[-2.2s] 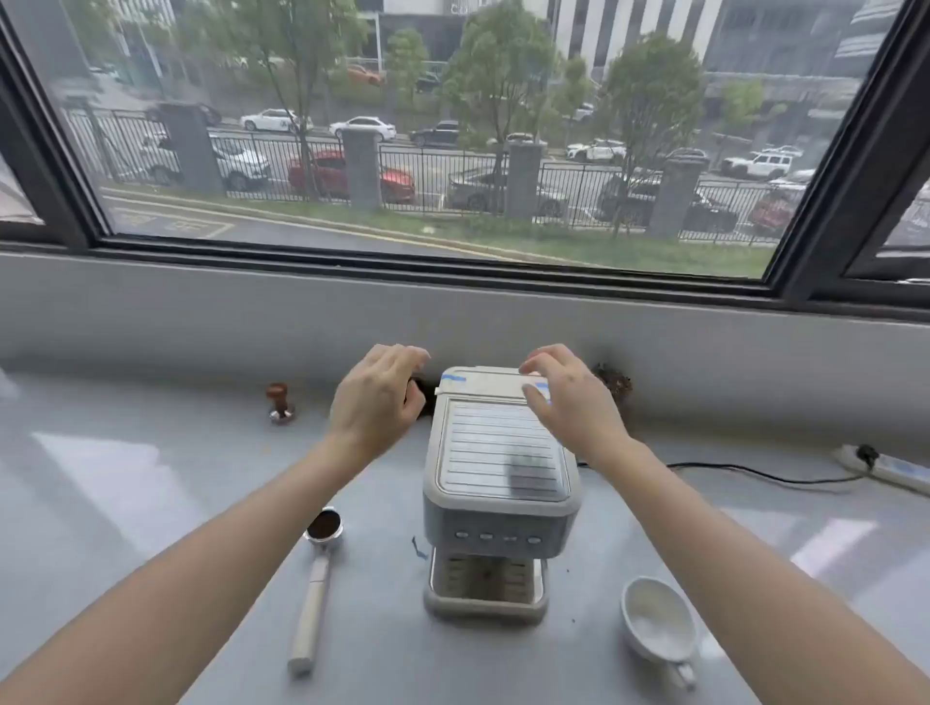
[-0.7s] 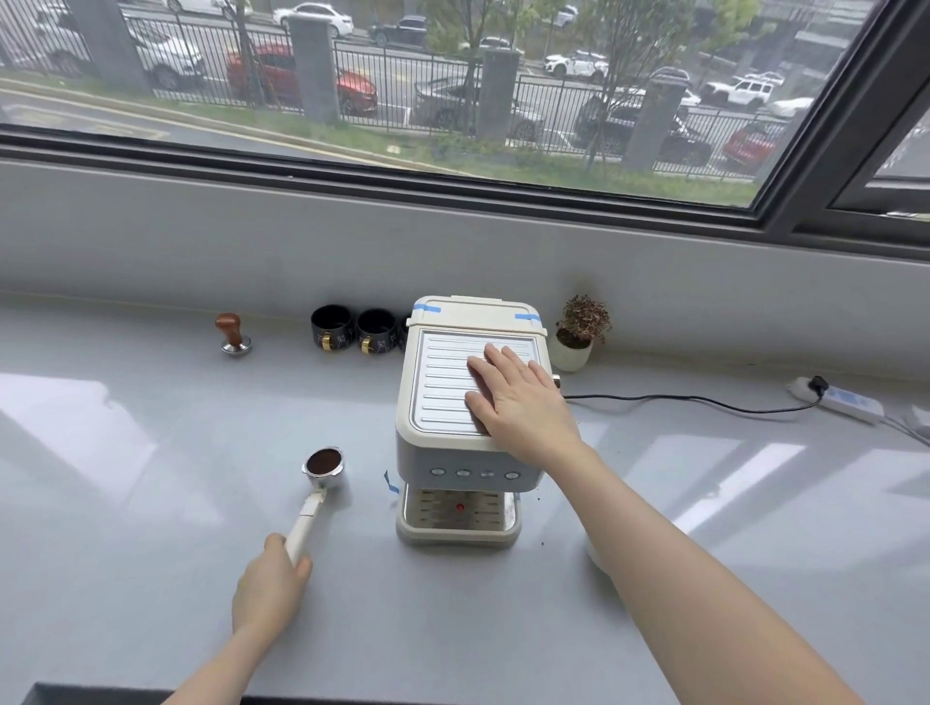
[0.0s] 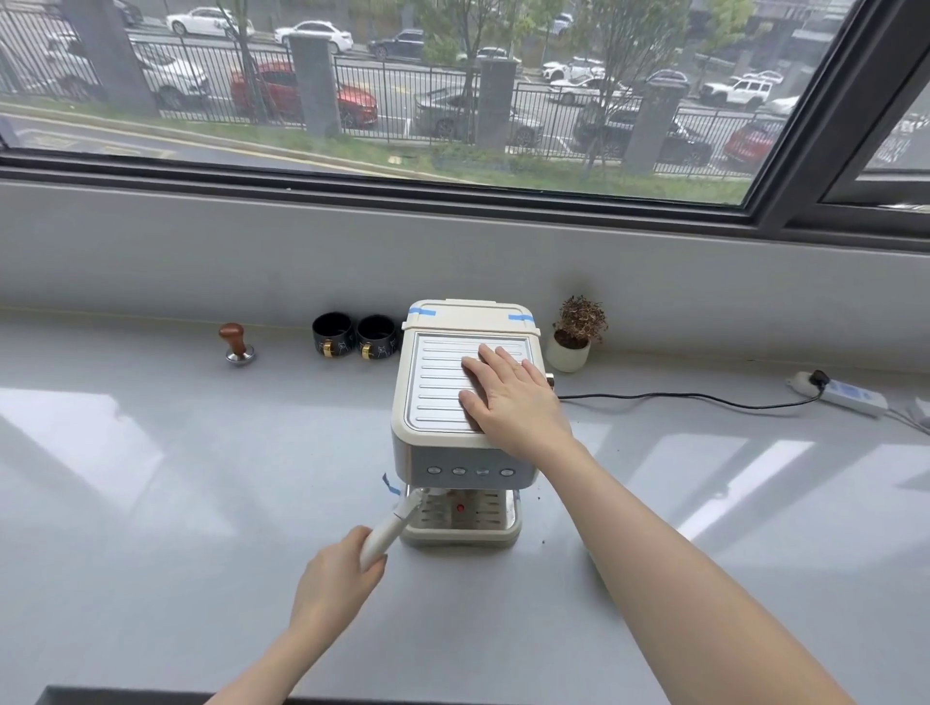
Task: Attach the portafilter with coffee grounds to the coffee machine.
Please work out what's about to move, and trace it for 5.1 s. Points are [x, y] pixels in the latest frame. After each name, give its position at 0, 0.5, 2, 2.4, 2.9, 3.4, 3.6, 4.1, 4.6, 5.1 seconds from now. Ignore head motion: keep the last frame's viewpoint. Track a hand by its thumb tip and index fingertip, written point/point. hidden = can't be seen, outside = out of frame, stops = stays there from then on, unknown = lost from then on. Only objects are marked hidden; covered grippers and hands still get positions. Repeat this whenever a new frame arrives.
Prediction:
portafilter with cream handle: [404, 512] [403, 499] [389, 476] [387, 485] [400, 494] [392, 486] [400, 499] [437, 505] [438, 505] [456, 507]
left hand: [374, 557]/[371, 556] [387, 522]/[387, 519] [382, 499]/[392, 484] [375, 511]/[381, 495] [396, 519]/[403, 504] [384, 508]/[392, 494] [395, 525]/[402, 506] [435, 542]/[432, 546] [443, 533]/[433, 544] [463, 530]/[455, 558]
right hand: [466, 388]/[465, 357] [466, 388]/[465, 356] [467, 388]/[467, 358] [467, 388]/[466, 358] [466, 388]/[465, 358] [467, 387]/[466, 357] [466, 387]/[466, 357] [467, 387]/[466, 358] [486, 379]/[489, 356] [531, 380]/[512, 358]

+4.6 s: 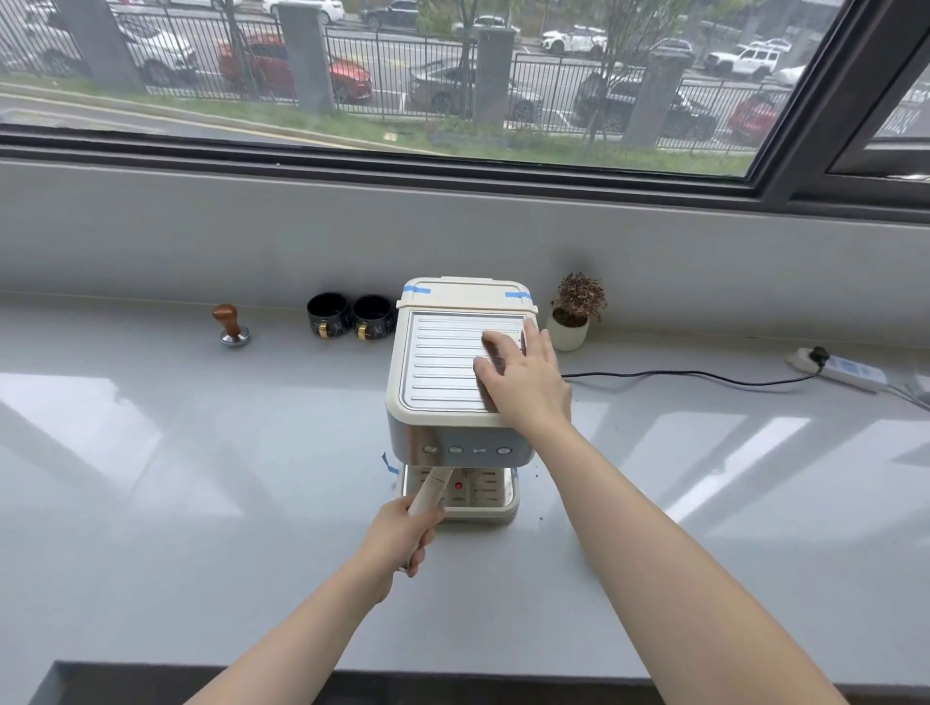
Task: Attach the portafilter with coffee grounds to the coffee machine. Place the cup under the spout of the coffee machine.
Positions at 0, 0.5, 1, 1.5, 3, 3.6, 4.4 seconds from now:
portafilter with cream handle: [434, 484] [452, 488] [452, 488] [453, 488] [457, 496] stops
white cup: hidden [629, 503] [629, 503] [629, 503] [629, 503] [622, 513] [559, 481]
left hand: [441, 511]/[431, 522] [460, 508]/[453, 536] [469, 515]/[462, 524] [464, 519]/[459, 527] [429, 392]/[439, 375] stops
right hand: [482, 358]/[486, 334] [528, 359]/[508, 336] [537, 357]/[510, 338] [524, 380]/[502, 373] [555, 429]/[546, 401] [624, 545]/[639, 555] [573, 506]/[560, 520]

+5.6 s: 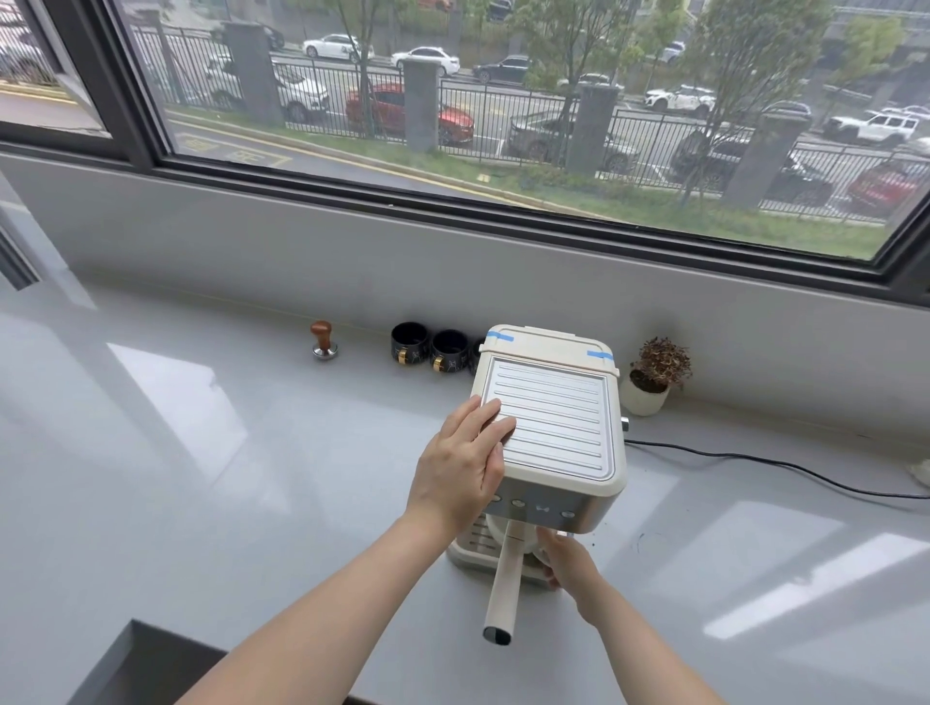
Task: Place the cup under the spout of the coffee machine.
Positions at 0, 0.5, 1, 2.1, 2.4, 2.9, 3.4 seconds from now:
right hand: [539, 518]/[539, 551] [531, 514]/[534, 550] [631, 501]/[617, 506] [537, 507]/[575, 457] [541, 508]/[575, 457] [539, 510]/[573, 457] [559, 516]/[575, 458]

